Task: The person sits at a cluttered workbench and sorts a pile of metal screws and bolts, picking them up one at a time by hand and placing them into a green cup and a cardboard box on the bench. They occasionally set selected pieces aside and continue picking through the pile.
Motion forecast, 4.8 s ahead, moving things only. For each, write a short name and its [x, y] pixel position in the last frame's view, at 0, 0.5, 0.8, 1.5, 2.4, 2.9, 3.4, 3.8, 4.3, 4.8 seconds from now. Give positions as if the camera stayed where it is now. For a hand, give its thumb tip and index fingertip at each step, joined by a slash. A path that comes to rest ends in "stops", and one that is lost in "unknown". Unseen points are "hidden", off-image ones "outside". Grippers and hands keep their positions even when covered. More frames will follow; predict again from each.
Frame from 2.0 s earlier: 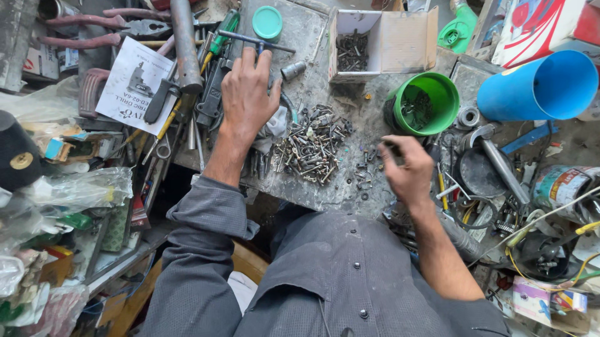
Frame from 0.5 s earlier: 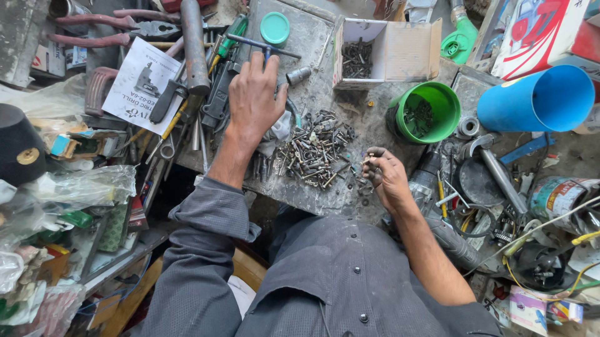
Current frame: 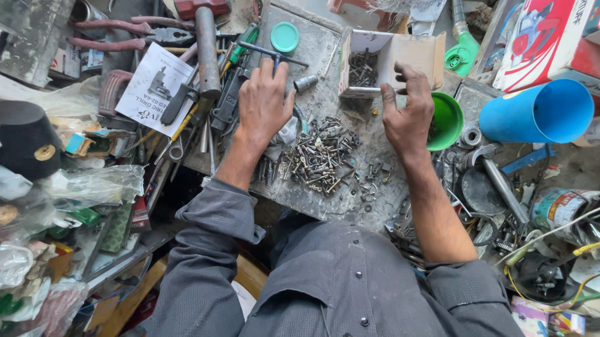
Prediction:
right hand: [383, 86]/[394, 68] [360, 177]/[366, 170] [361, 180]/[369, 174] [370, 173]/[363, 167] [349, 164]/[351, 158] [365, 154]/[363, 153] [391, 78]/[392, 70] [477, 99]/[429, 96] [536, 111]/[479, 99] [533, 115]/[478, 101]

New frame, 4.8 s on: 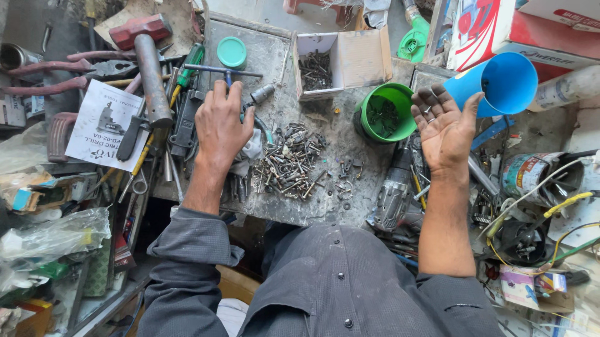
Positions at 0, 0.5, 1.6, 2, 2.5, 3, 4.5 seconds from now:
green plastic cup: [388, 112] [388, 112] [388, 112] [388, 112] [389, 125] [382, 137] [383, 125]
right hand: [484, 95]/[433, 88] [420, 94]/[408, 93] [383, 108]/[382, 103] [369, 88]/[368, 79] [383, 163]/[376, 145] [381, 179]/[371, 159] [337, 159]/[340, 152]

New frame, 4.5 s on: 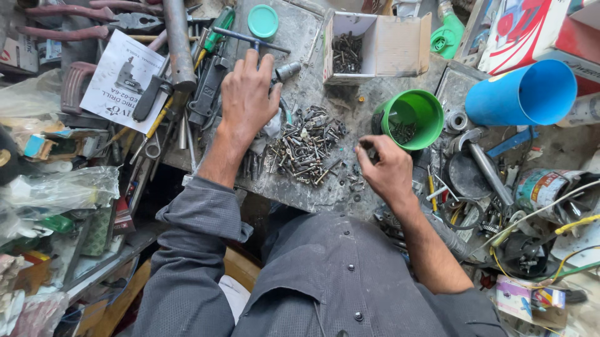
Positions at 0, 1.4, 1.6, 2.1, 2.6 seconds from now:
right hand: [358, 147]/[362, 139] [337, 176]/[338, 170] [346, 172]/[345, 168] [390, 143]/[394, 133] [335, 175]/[332, 167]

